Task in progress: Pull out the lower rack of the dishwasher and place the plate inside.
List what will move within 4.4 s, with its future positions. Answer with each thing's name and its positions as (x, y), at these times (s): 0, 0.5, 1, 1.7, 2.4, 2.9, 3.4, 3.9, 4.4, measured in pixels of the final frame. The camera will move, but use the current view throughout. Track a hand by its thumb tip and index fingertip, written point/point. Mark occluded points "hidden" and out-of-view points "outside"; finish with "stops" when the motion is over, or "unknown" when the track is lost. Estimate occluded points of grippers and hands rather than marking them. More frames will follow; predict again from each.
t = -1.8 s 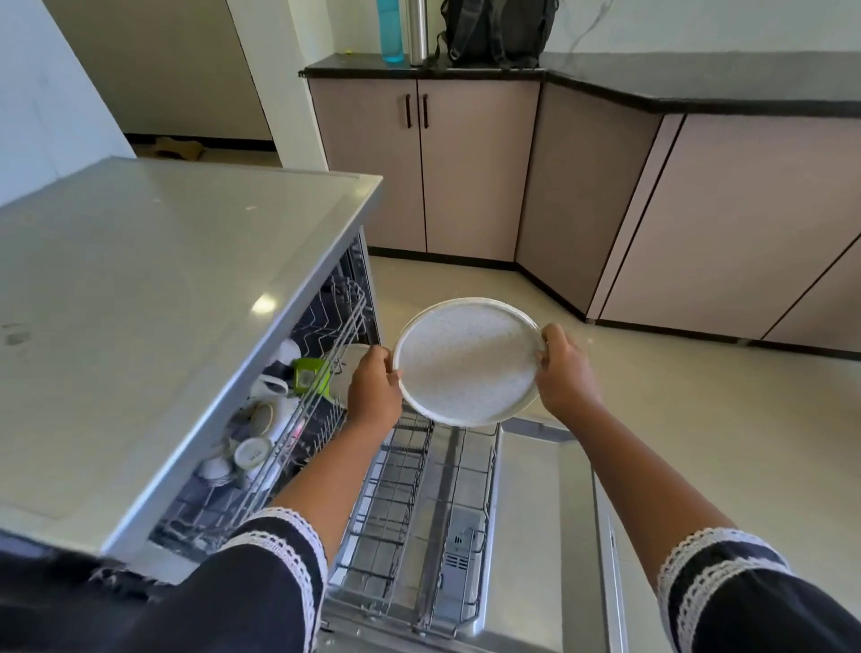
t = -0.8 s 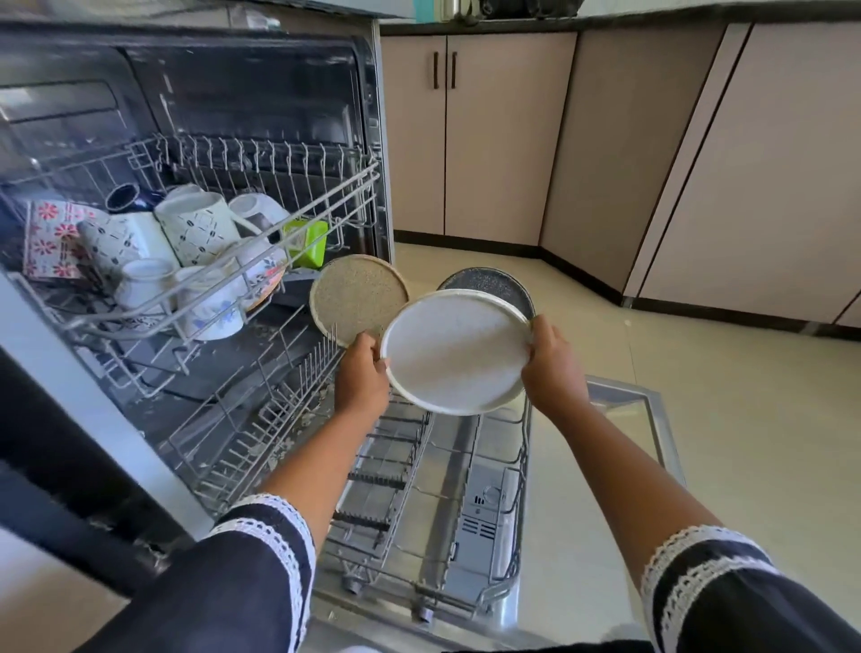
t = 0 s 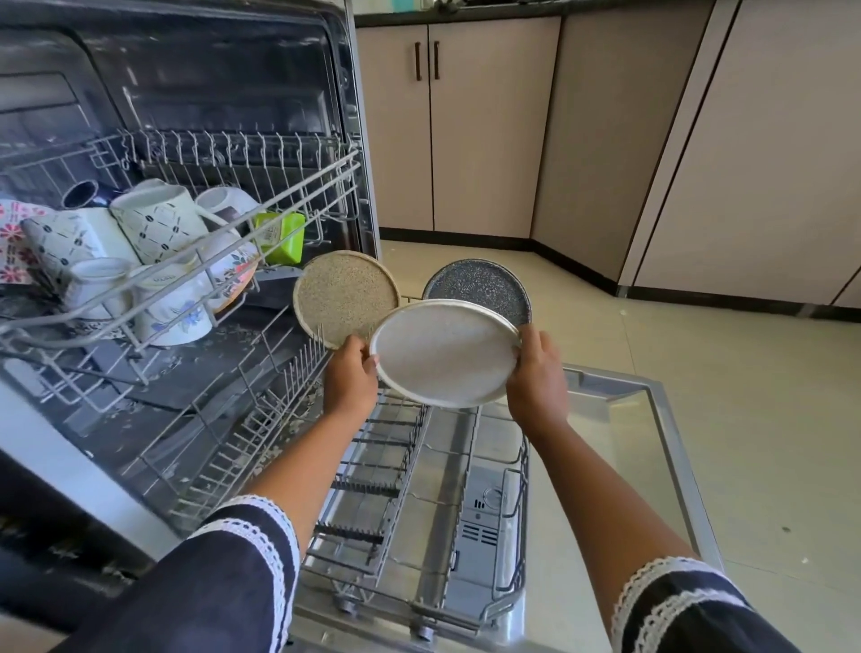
large off-white plate: (445, 353) (443, 342) (443, 333) (446, 341) (439, 344) (447, 355) (444, 330) (466, 303) (473, 291)
left hand: (371, 356)/(370, 352) (371, 344)/(371, 342) (371, 335)/(370, 330) (376, 344)/(374, 338) (367, 349)/(365, 337) (375, 357)/(374, 348) (371, 336)/(369, 331) (400, 303)/(396, 301) (409, 285)/(407, 281)
right hand: (528, 356)/(518, 341) (524, 345)/(511, 325) (520, 334)/(511, 312) (526, 349)/(515, 326) (521, 348)/(511, 323) (530, 357)/(515, 338) (520, 335)/(513, 316) (525, 307)/(527, 296) (530, 292)/(524, 285)

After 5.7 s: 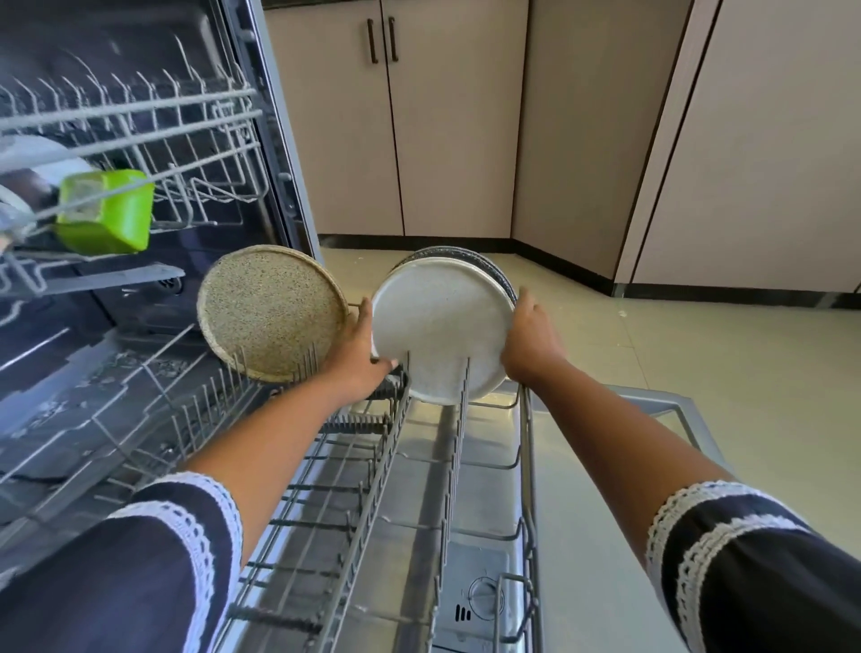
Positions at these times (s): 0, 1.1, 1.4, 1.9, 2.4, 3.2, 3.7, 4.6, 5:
large off-white plate: (441, 330) outside stops
left hand: (396, 362)/(366, 291) outside unknown
right hand: (519, 345)/(519, 303) outside unknown

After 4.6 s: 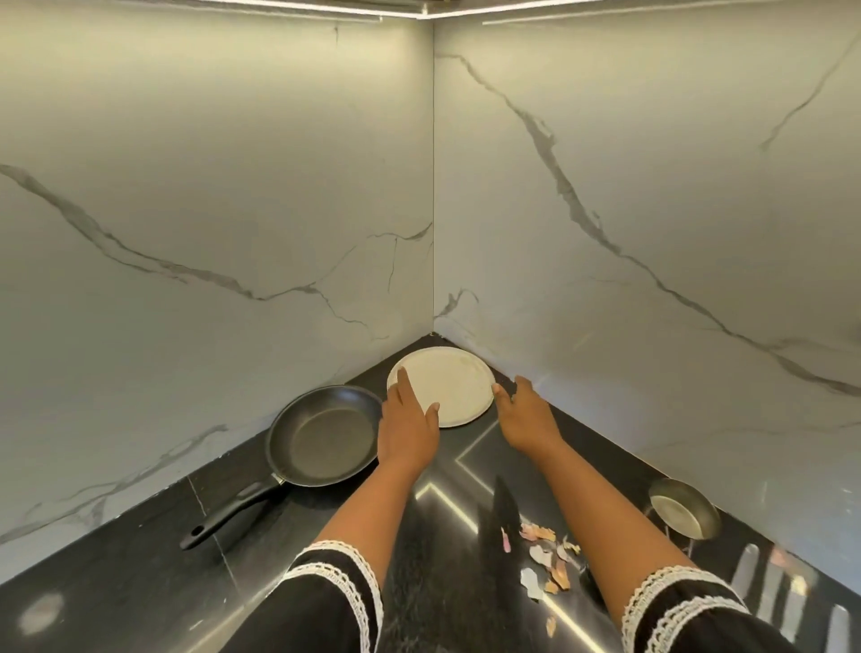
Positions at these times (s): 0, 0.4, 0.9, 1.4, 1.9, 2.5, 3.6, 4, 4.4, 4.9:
cream speckled plate: (441, 386) (441, 386) (441, 385) (443, 382) (452, 398) (471, 431) hidden hidden hidden hidden
left hand: (433, 403)/(398, 368) (441, 420)/(421, 397) (449, 443)/(429, 405) (448, 445)/(428, 409) (468, 444)/(428, 411) (405, 436)/(367, 415) outside unknown
right hand: (494, 383)/(516, 377) (495, 414)/(511, 403) (466, 409)/(498, 399) (466, 397)/(489, 405) (479, 426)/(494, 428) (524, 463)/(536, 459) unknown

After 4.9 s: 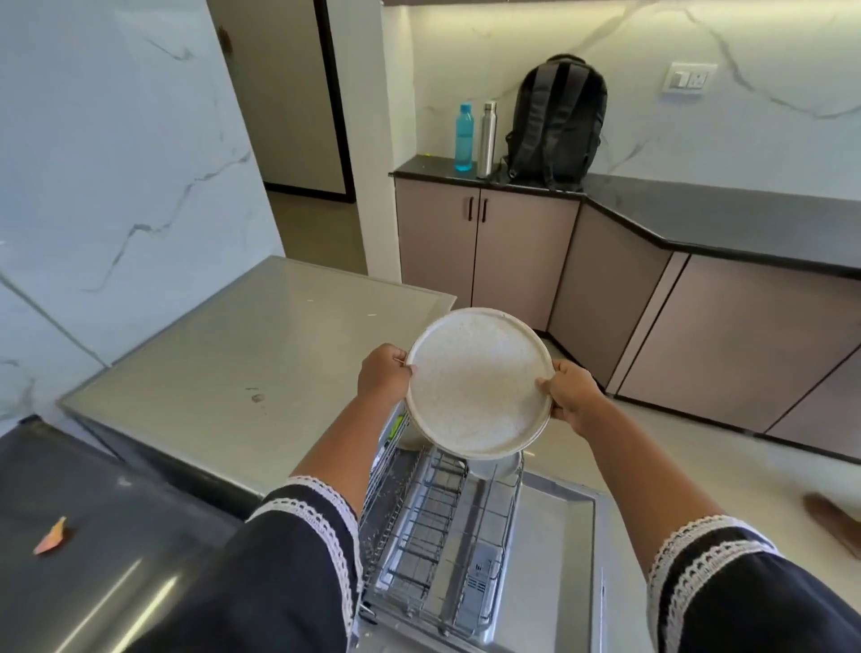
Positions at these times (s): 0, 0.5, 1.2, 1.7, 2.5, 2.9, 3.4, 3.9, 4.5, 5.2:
cream speckled plate: (479, 382) (501, 371) (494, 439) (451, 437) (411, 420) (407, 417) (399, 423) (399, 430) stops
left hand: (413, 369)/(408, 362) (442, 366)/(436, 359) (445, 447)/(443, 444) (416, 446)/(410, 441) (377, 427)/(373, 424) (372, 425)/(370, 423) (363, 433)/(363, 431) (362, 437)/(366, 437) (384, 441)/(371, 423) (431, 470)/(413, 448)
right hand: (542, 383)/(537, 371) (557, 373)/(553, 364) (532, 436)/(528, 432) (487, 444)/(482, 440) (447, 434)/(440, 424) (440, 428)/(436, 421) (430, 432)/(427, 422) (431, 439)/(430, 434) (426, 457)/(438, 436) (451, 461)/(468, 443)

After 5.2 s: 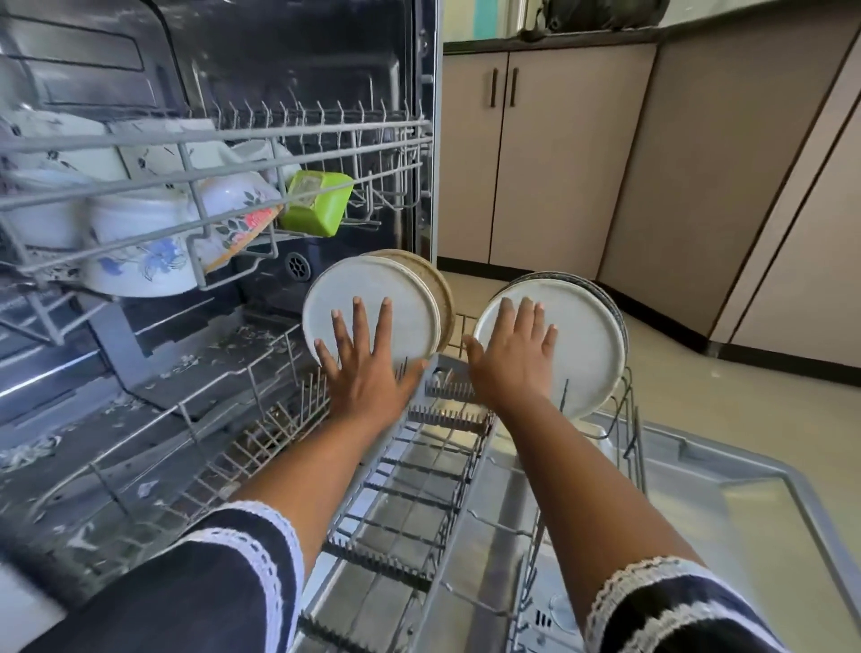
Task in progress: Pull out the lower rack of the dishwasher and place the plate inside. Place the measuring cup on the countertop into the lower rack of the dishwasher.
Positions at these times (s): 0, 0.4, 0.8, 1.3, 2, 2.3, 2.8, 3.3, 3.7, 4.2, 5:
left hand: (424, 355)/(383, 296) (467, 280)/(396, 206) (510, 80)/(440, 41) outside unknown
right hand: (472, 330)/(513, 293) (486, 279)/(550, 235) (572, 98)/(624, 42) outside unknown

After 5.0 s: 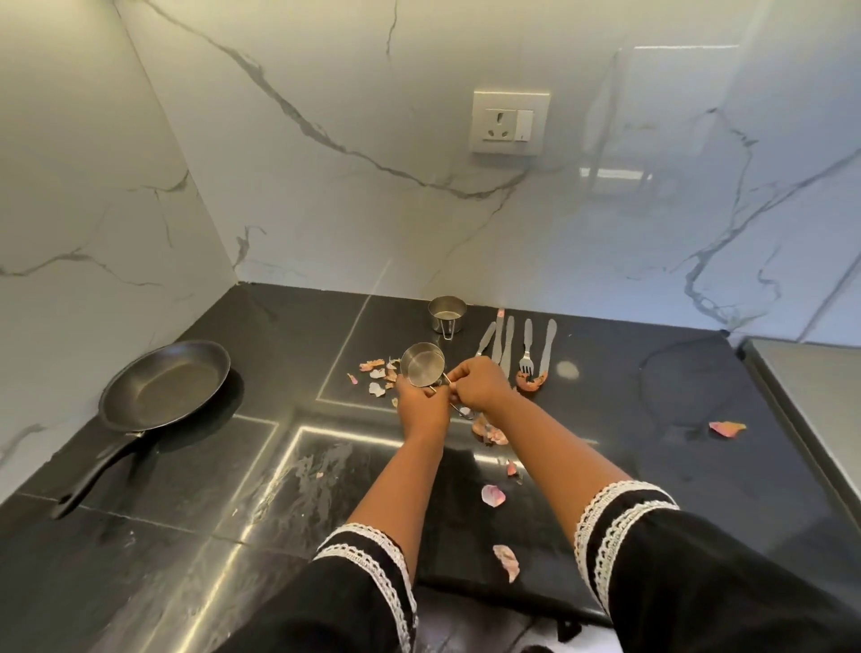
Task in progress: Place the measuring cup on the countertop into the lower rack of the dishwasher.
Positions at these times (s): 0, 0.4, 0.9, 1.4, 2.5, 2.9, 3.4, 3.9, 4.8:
steel measuring cup: (422, 364) (512, 397) (737, 480) outside outside outside outside outside outside
left hand: (446, 391)/(415, 372) (539, 427)/(501, 400) (771, 543)/(715, 476) outside outside outside outside outside outside
right hand: (457, 391)/(446, 394) (544, 431)/(535, 431) (777, 542)/(771, 530) outside outside outside outside outside outside

